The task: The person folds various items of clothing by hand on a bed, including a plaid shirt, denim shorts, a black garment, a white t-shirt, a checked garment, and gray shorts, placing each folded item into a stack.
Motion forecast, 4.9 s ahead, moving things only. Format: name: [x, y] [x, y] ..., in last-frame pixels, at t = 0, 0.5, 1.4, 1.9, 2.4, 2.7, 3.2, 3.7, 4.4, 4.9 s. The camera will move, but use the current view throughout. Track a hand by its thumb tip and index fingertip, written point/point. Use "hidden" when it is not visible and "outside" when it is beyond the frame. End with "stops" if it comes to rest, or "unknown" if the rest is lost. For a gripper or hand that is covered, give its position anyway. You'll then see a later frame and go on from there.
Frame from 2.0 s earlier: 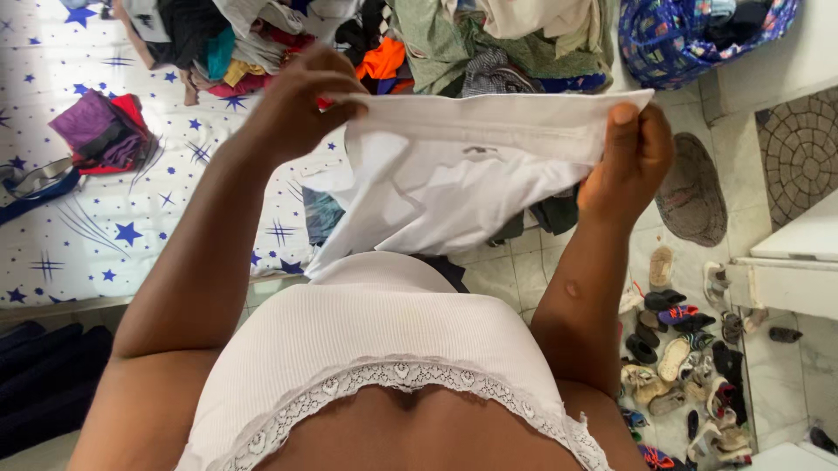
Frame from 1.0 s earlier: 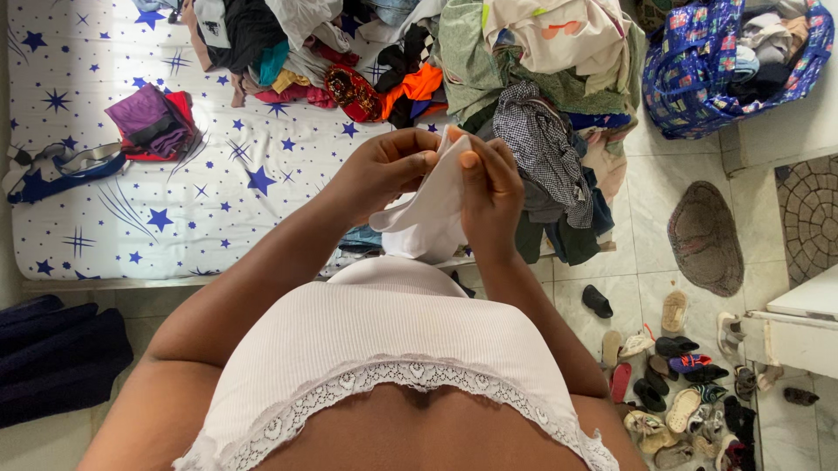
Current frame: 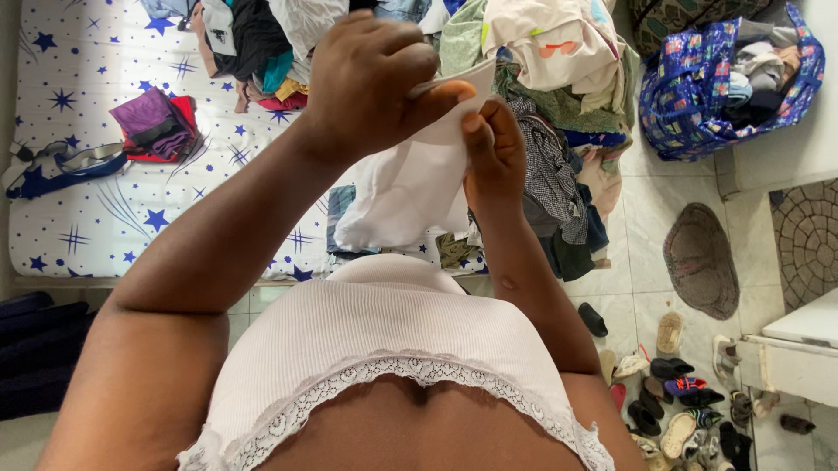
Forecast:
white garment: [412, 177] [396, 184] [479, 244] [427, 246] [416, 227] [409, 250] [408, 264] [394, 249] [404, 227] [352, 108]
left hand: [464, 102]/[408, 85] [468, 71]/[400, 79] [457, 156]/[382, 145] [590, 186]/[516, 171] [647, 92]/[582, 94] [639, 129]/[599, 110] [653, 122]/[626, 96] unknown
right hand: [471, 122]/[462, 113] [483, 106]/[477, 90] [532, 200]/[527, 184] [501, 199]/[506, 180] [478, 181]/[476, 163] [477, 174]/[475, 156] [471, 178]/[463, 162] [450, 259]/[431, 250] [448, 226]/[424, 219] [466, 163]/[451, 151]

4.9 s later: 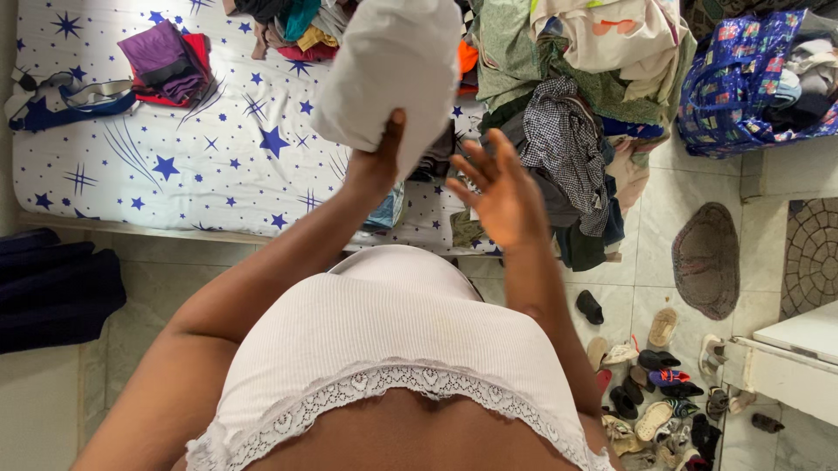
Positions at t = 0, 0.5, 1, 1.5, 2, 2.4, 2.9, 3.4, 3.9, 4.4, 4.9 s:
white garment: [390, 76] [467, 117] [386, 100] [376, 156] [394, 119] stops
navy and white checked shorts: [567, 147] [567, 147] [567, 147] [567, 147] [567, 147] [572, 147] [504, 173] [464, 151] [491, 143] [465, 163] [545, 151]
left hand: [401, 118]/[406, 117] [432, 169]/[453, 174] [381, 187]/[392, 187] [363, 197]/[370, 196] [378, 157]/[385, 155] [432, 169]/[440, 169] [496, 153]/[490, 158] [435, 159]/[435, 114] [451, 73]/[467, 56] [401, 97]/[404, 91] [448, 236]/[457, 229]
right hand: [510, 152]/[491, 134] [483, 143]/[477, 138] [400, 116]/[410, 106] [393, 170]/[396, 161] [451, 141]/[461, 120] [552, 167]/[559, 166] [519, 197]/[517, 196] [527, 149]/[515, 137] [543, 143]/[551, 131] [587, 195]/[587, 161] [631, 105]/[648, 101]

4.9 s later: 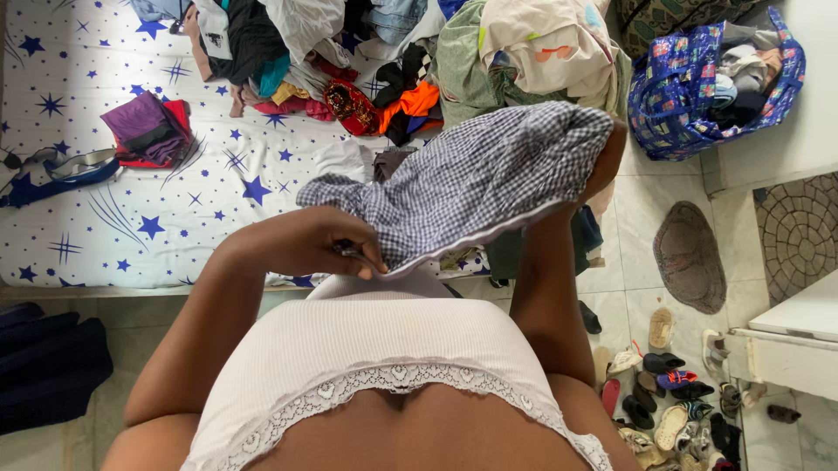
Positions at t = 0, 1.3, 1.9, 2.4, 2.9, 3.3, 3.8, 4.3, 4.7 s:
navy and white checked shorts: [471, 183] [448, 202] [418, 139] [347, 127] [361, 148] [420, 145] [421, 113] [448, 180] [456, 185]
left hand: [371, 279]/[382, 270] [421, 97]/[427, 103] [437, 165]/[446, 163] [361, 115]/[373, 105] [416, 124]/[434, 94] [385, 115]/[403, 109] [395, 132]/[417, 125] [407, 171]/[397, 148] [420, 164]/[411, 141]
right hand: [551, 132]/[566, 127] [471, 172]/[462, 158] [431, 175]/[425, 150] [402, 201]/[400, 191] [398, 208]/[401, 187] [523, 128]/[518, 135] [442, 146]/[456, 130] [486, 115]/[488, 105] [490, 131]/[498, 119]

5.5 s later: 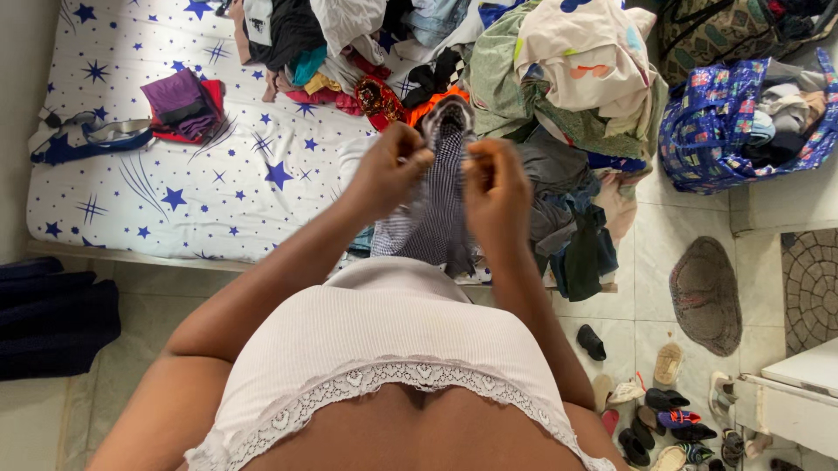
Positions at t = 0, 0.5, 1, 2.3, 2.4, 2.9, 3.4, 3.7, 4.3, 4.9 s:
navy and white checked shorts: [435, 190] [425, 152] [438, 206] [416, 212] [412, 197] [499, 182] [395, 221] [403, 248] [389, 179] [361, 155]
left hand: [425, 151]/[415, 151] [426, 149]/[421, 153] [437, 173]/[453, 134] [499, 98]/[459, 121] [477, 69]/[435, 93] [505, 215]/[459, 199] [459, 93]/[423, 108] [414, 209]/[436, 206] [375, 195]/[375, 204] [354, 196]/[342, 200]
right hand: [475, 164]/[479, 150] [427, 190]/[442, 154] [466, 168]/[468, 150] [461, 138]/[448, 131] [473, 154]/[455, 142] [495, 188]/[482, 169] [417, 229]/[392, 226] [435, 243]/[412, 240] [454, 203]/[439, 193] [447, 226]/[439, 225]

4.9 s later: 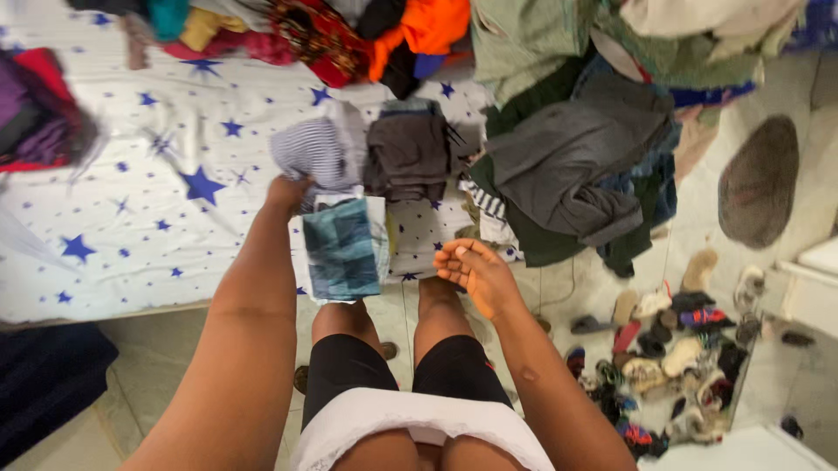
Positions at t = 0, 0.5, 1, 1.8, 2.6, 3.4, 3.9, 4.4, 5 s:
gray shorts: [576, 157] [576, 157] [454, 285] outside outside outside outside outside [400, 356]
left hand: [319, 178]/[303, 179] [296, 163]/[252, 151] [451, 191]/[457, 177] [351, 444]/[363, 391] outside [521, 383]/[589, 385] unknown
right hand: [463, 253]/[450, 249] [573, 182]/[585, 186] [532, 355]/[545, 350] outside outside outside [632, 354]/[622, 327] outside [548, 319]/[540, 296]

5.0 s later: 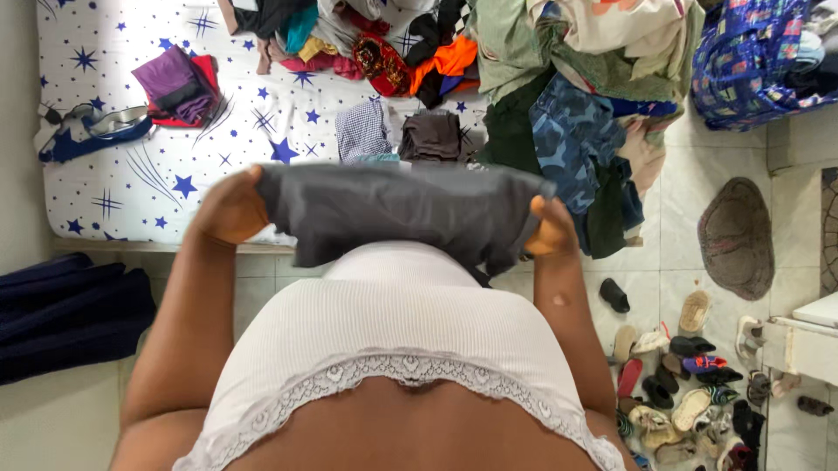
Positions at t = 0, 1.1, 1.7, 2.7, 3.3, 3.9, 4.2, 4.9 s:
gray shorts: [403, 212] [421, 203] [388, 163] [386, 110] [424, 158] [353, 210] [327, 168] [386, 167]
left hand: [255, 170]/[290, 181] [283, 194]/[297, 189] [220, 136]/[225, 125] [401, 190]/[418, 139] [327, 184]/[318, 153] [381, 186]/[386, 182] [376, 171]/[378, 165] [317, 138]/[377, 135]
right hand: [506, 204]/[502, 197] [563, 150]/[551, 148] [562, 136]/[549, 133] [419, 149]/[432, 108] [509, 125]/[513, 104] [390, 118]/[396, 86] [369, 132]/[394, 95] [431, 117]/[412, 119]

